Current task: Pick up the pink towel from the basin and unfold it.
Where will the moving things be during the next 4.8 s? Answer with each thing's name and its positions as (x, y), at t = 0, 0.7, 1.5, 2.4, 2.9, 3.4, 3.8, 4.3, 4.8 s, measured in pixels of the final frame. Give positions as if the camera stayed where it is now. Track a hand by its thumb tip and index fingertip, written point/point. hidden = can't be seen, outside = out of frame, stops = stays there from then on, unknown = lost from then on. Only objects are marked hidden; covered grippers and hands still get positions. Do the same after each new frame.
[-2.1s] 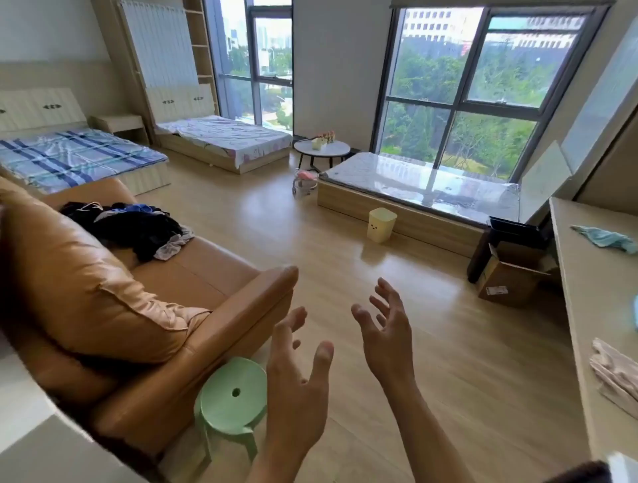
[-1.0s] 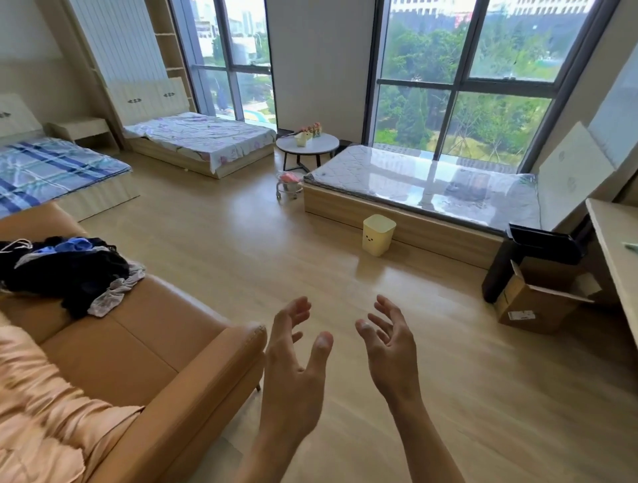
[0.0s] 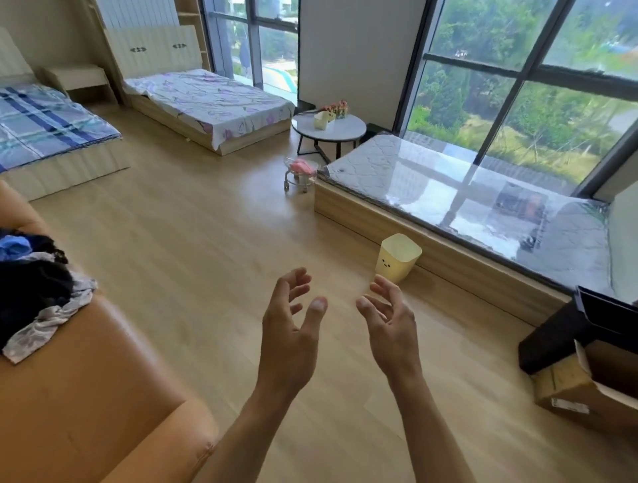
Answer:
pink towel: (302, 167) (302, 167) (302, 167) (302, 167) (302, 167) (302, 167) (303, 168) (301, 151) (308, 106)
left hand: (321, 295)/(309, 268) (333, 149)/(327, 142) (307, 91)/(306, 88) (298, 72)/(298, 70) (294, 80)/(294, 79) (296, 119)/(296, 119) (294, 136)/(294, 136) (296, 124)/(296, 124) (304, 93)/(304, 90)
right hand: (360, 294)/(376, 272) (343, 154)/(348, 147) (318, 105)/(322, 103) (303, 86)/(305, 88) (299, 96)/(300, 98) (300, 139)/(301, 141) (298, 163)/(299, 165) (304, 141)/(302, 142) (309, 93)/(308, 89)

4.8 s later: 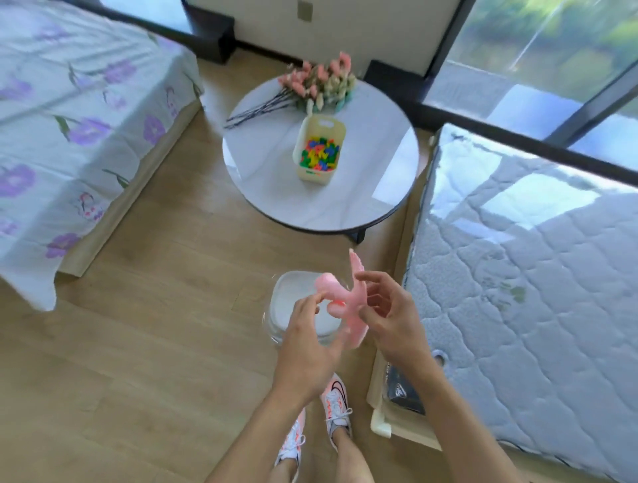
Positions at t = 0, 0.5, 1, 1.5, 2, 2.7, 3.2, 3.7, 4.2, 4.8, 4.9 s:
pink towel: (347, 300) (540, 436) outside hidden hidden hidden hidden hidden hidden hidden hidden
left hand: (349, 326)/(333, 291) outside unknown
right hand: (365, 310)/(354, 281) outside unknown

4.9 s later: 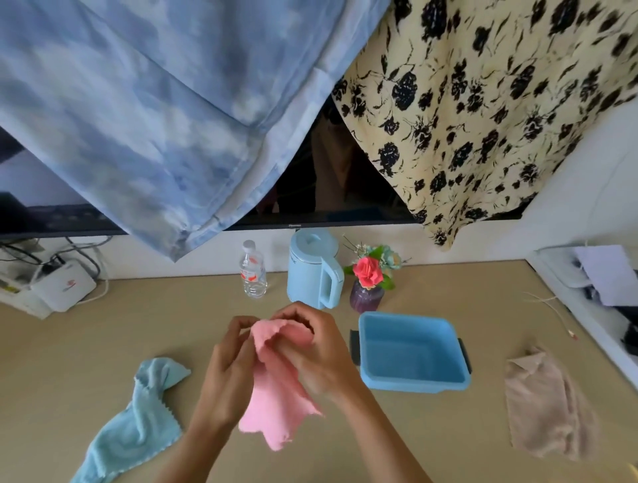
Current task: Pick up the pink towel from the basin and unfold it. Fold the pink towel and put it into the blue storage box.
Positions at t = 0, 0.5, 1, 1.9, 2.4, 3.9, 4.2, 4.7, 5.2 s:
pink towel: (275, 385) (291, 359) (281, 363) (266, 346) (259, 364) (270, 421) (274, 406) (277, 423) (277, 415)
left hand: (255, 336)/(271, 332) (291, 346)/(285, 332) (228, 319)/(242, 327) (201, 321)/(200, 306) (193, 397)/(197, 392) (246, 435)/(246, 420) (266, 433)/(258, 398) outside/(262, 472) outside/(264, 470)
right hand: (272, 336)/(271, 329) (274, 322)/(277, 321) (278, 316)/(284, 318) (306, 304)/(307, 305) (318, 378)/(316, 374) (303, 412)/(299, 399) (313, 440)/(304, 412) outside/(286, 472) (287, 457)/(291, 472)

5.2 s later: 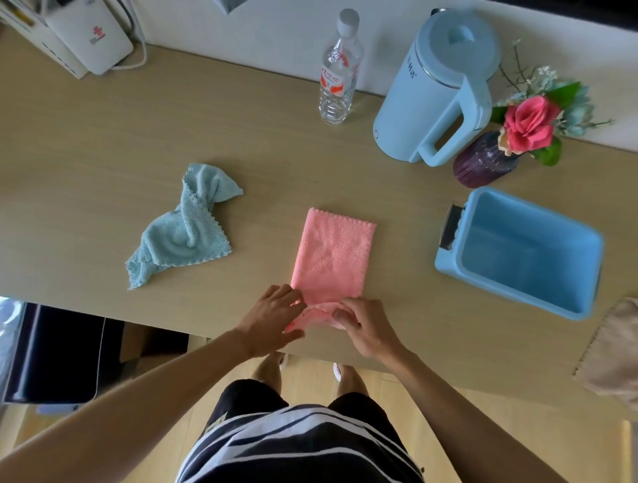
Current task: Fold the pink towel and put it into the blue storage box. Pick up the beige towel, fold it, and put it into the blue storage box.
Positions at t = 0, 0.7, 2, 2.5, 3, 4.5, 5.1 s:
pink towel: (332, 267) (331, 283) (334, 280) (342, 267) (475, 248) (495, 258) (510, 256)
left hand: (306, 340)/(308, 308) (311, 273)/(303, 284) (322, 284)/(327, 246) (339, 277)/(339, 257) (451, 234)/(443, 165) (483, 280)/(491, 234) (588, 280)/(582, 258)
right hand: (335, 309)/(336, 324) (351, 278)/(356, 279) (339, 307)/(343, 298) (353, 304)/(387, 279) (498, 281)/(523, 246) (526, 277)/(520, 263) (630, 276)/outside

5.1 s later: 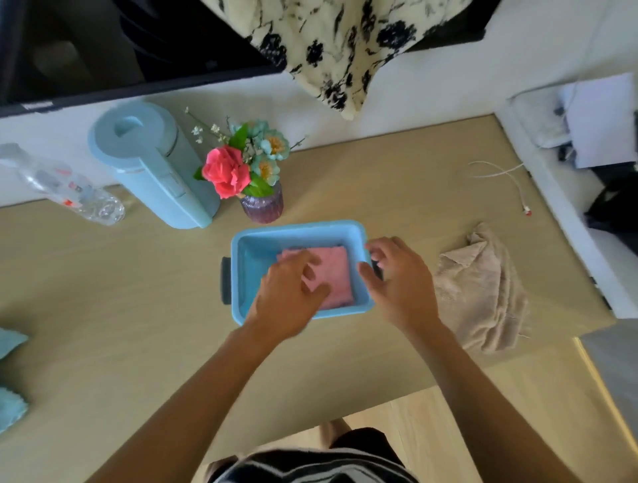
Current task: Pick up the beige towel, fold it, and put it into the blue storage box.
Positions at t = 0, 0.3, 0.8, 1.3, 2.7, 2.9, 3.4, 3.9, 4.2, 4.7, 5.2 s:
beige towel: (482, 292) (482, 292) (473, 284) (444, 268) (80, 277) (107, 317) (164, 408) (173, 390) (163, 382) (91, 295) (137, 380)
left hand: (329, 286)/(321, 265) (408, 307)/(406, 293) (386, 304)/(385, 297) (368, 283)/(367, 233) outside outside (51, 432)/(55, 429) (76, 401)/(80, 381) (59, 375)/(27, 400) outside (2, 455)/outside
right hand: (364, 263)/(368, 251) (433, 301)/(449, 289) (445, 306)/(447, 304) (499, 218)/(495, 233) (62, 265)/(43, 258) (128, 354)/(91, 360) (189, 402)/(189, 392) (204, 368)/(210, 352) (192, 357)/(201, 361) (111, 299)/(93, 299) (184, 404)/(183, 413)

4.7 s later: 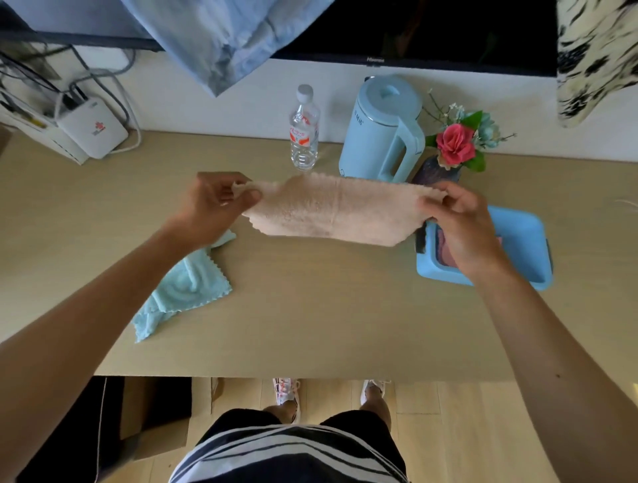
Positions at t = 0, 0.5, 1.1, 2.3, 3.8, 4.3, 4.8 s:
beige towel: (335, 209) (309, 295) (309, 295) (319, 289) (328, 287) (330, 290) (330, 273)
left hand: (256, 195)/(256, 202) (250, 307)/(253, 306) (254, 267)/(256, 260) (291, 350)/(303, 321) (319, 307)/(322, 273) (327, 296)/(322, 263) (327, 278)/(321, 273)
right hand: (415, 203)/(419, 197) (377, 318)/(379, 323) (371, 277)/(372, 279) (344, 332)/(337, 330) (328, 306)/(337, 284) (333, 317)/(338, 292) (339, 297)/(366, 269)

